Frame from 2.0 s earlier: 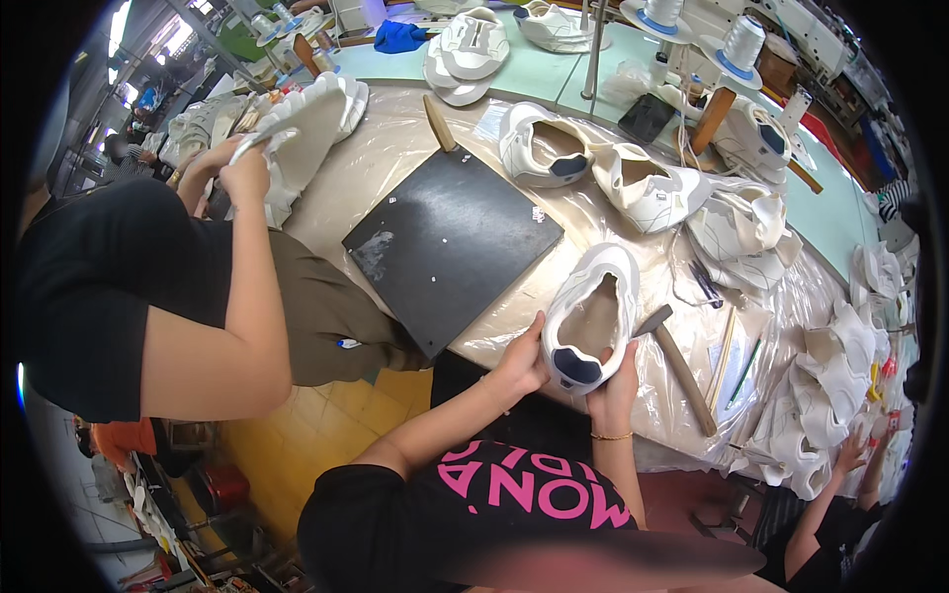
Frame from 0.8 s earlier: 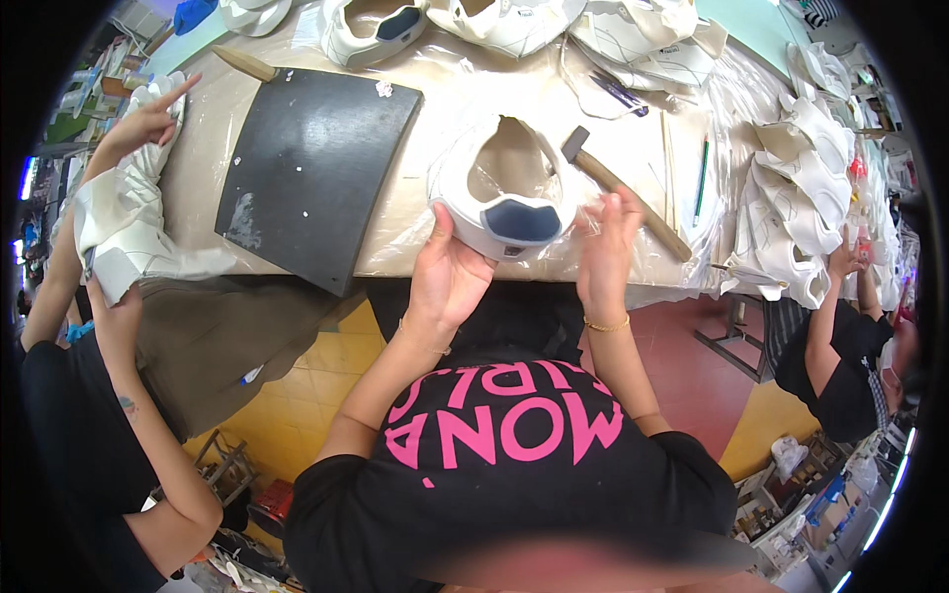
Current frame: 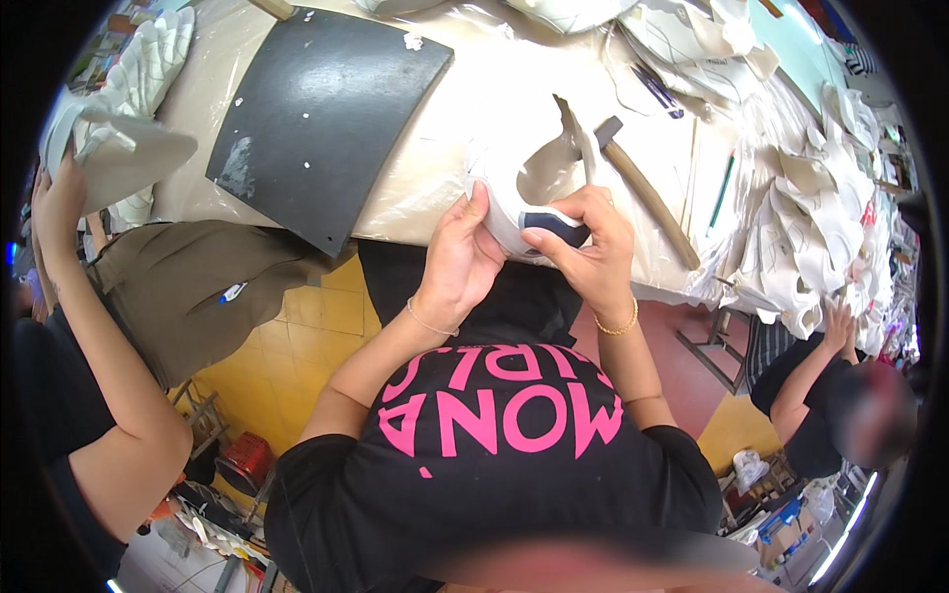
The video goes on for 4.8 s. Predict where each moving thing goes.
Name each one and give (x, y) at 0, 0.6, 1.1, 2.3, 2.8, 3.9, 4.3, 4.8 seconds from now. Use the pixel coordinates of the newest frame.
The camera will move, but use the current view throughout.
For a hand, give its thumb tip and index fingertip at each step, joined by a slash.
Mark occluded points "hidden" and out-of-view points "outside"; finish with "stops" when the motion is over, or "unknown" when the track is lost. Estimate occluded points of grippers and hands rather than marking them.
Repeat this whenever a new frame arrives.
white shoe upper with navy heel patch: (534, 178) (468, 123) outside outside outside outside stops
white shoe upper with raised lining: (571, 10) (571, 10) hidden outside outside (517, 121) (520, 110) (541, 128)
left hand: (468, 181)/(505, 171) (428, 166)/(453, 157) outside (430, 9)/outside outside (420, 82)/(468, 66) (456, 99)/(472, 60) (480, 105)/(526, 89)
right hand: (524, 234)/(549, 219) (538, 238)/(561, 183) (659, 5)/outside outside unknown

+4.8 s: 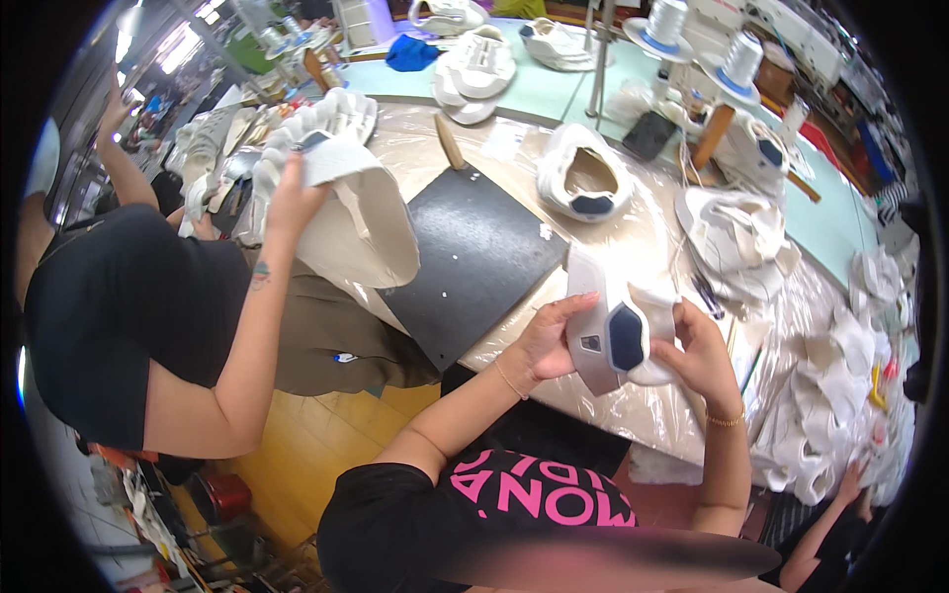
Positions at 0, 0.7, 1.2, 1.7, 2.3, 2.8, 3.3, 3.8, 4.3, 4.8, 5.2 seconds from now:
white shoe upper with raised lining: (620, 319) (615, 348) (620, 340) (609, 334) (612, 327) (612, 327) (609, 317) (622, 323) (623, 320) (619, 317) (624, 308)
left hand: (587, 296)/(616, 290) (579, 297)/(620, 309) (601, 328)/(620, 315) (584, 319)/(608, 304) (590, 324)/(607, 310) (604, 332)/(617, 320) (590, 328)/(610, 305) (628, 345)/(636, 319) (637, 349)/(648, 324) (637, 341)/(646, 317) (644, 327)/(648, 307)
right hand: (646, 346)/(670, 334) (649, 364)/(653, 339) (656, 352)/(667, 343) (654, 370)/(658, 352) (632, 375)/(630, 344) (647, 344)/(639, 338) (649, 291)/(638, 297) (661, 290)/(653, 299) (663, 290)/(657, 300) (650, 288)/(649, 293) (657, 331)/(674, 301)

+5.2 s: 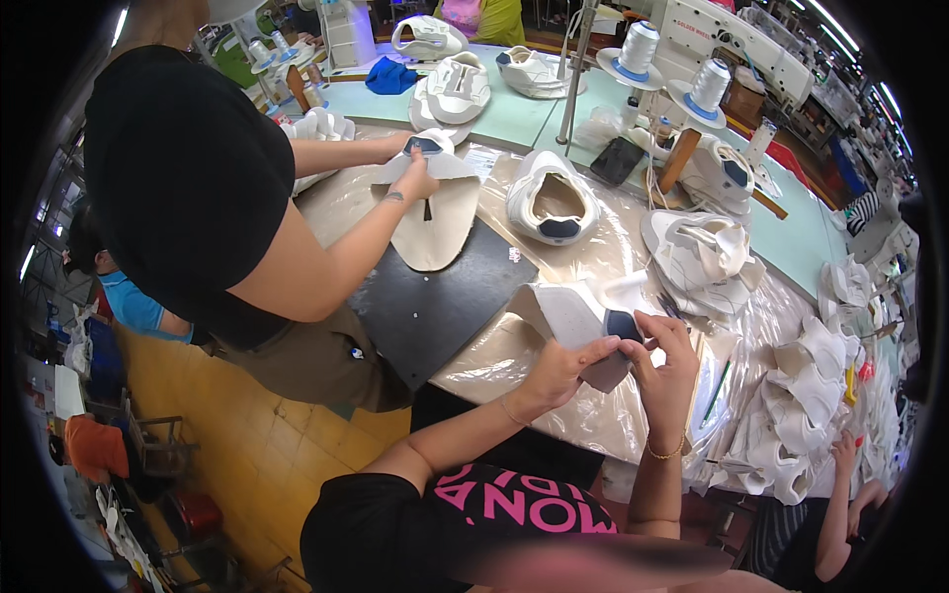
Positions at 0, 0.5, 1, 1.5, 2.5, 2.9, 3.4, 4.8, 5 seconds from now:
white shoe upper with raised lining: (590, 325) (585, 341) (585, 358) stops
left hand: (610, 342)/(614, 323) (607, 355)/(606, 331) (560, 429)/(557, 439) (540, 452)/(556, 437) (552, 430)/(568, 412) stops
right hand: (622, 345)/(638, 317) (612, 359)/(618, 344) (573, 415)/(574, 402) (578, 449)/(581, 417) (573, 441)/(577, 419) (570, 432)/(576, 411) stops

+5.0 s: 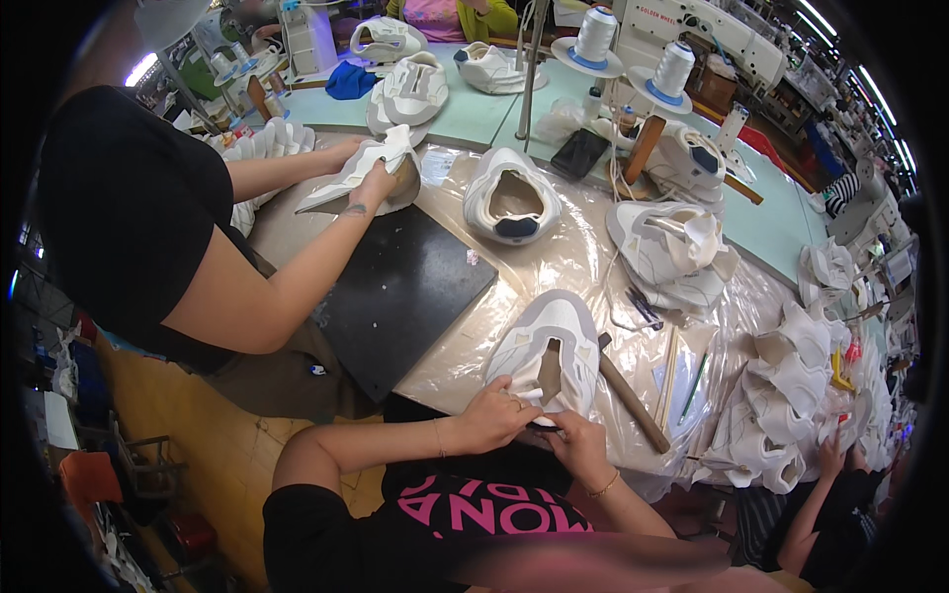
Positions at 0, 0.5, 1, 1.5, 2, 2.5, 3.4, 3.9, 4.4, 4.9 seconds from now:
white shoe upper with raised lining: (544, 356) (564, 319) (554, 345) (557, 349) (554, 351) (552, 354) (553, 343) (568, 333) (562, 328) (570, 328)
left hand: (519, 427)/(537, 413) (538, 382)/(552, 373) (525, 411)/(538, 399) (515, 419)/(532, 405) (517, 422)/(533, 405) (527, 420)/(537, 400) (534, 410)/(544, 397) (559, 380)/(552, 358) (529, 357)/(524, 346) (537, 356)/(542, 355)
right hand: (544, 435)/(545, 417) (576, 392)/(566, 374) (553, 418)/(549, 396) (539, 434)/(545, 406) (546, 436)/(545, 405) (550, 432)/(548, 399) (548, 421)/(548, 391) (555, 397)/(547, 377) (561, 382)/(559, 376) (562, 382)/(559, 375)

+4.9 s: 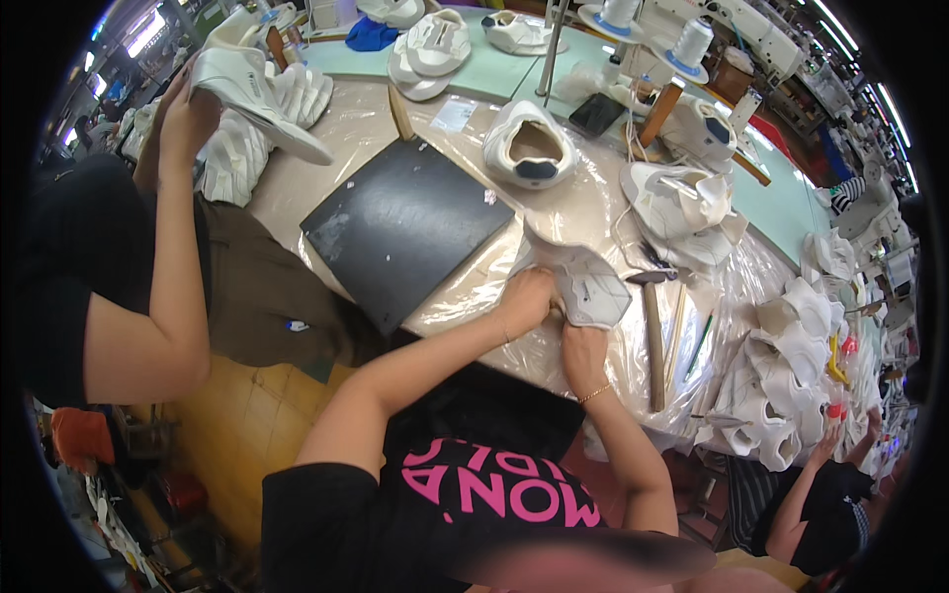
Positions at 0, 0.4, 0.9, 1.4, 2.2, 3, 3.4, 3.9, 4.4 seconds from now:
white shoe upper with raised lining: (581, 277) (585, 277) (578, 274) (578, 282) (588, 276) (544, 274) (522, 272) (509, 294) (516, 282)
left hand: (548, 302)/(553, 301) (548, 292)/(551, 293) (546, 286)/(546, 282) (546, 286)/(540, 278) (539, 264)/(538, 262) (527, 259)/(519, 255) (514, 290)/(508, 290) (517, 290)/(518, 277) (507, 309)/(519, 273)
right hand: (570, 331)/(567, 324) (571, 327)/(567, 310) (568, 321)/(565, 301) (561, 331)/(558, 310) (561, 299)/(556, 283) (552, 286)/(557, 264) (536, 314)/(536, 300) (528, 314)/(533, 279) (532, 305)/(540, 267)

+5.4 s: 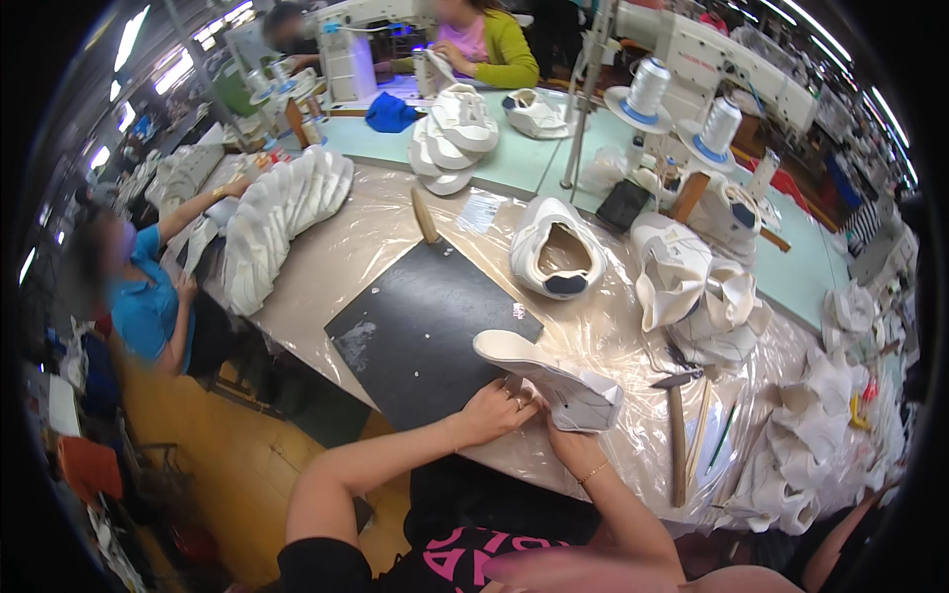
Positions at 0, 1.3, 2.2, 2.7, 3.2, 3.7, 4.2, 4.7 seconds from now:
white shoe upper with raised lining: (556, 380) (571, 390) (576, 408) (569, 404) (561, 377) (609, 391) (605, 440) (594, 454)
left hand: (523, 413)/(540, 399) (569, 432)/(567, 424) (576, 439)/(576, 429) (531, 477)/(545, 461) (546, 447)/(552, 443) (555, 434)/(553, 429) (552, 457)/(571, 423) (545, 465)/(558, 436)
right hand: (548, 418)/(547, 396) (584, 447)/(594, 443) (591, 467)/(595, 462) (579, 460)/(573, 449) (569, 421)/(569, 416) (588, 420)/(588, 400) (585, 443)/(599, 428) (576, 451)/(583, 443)

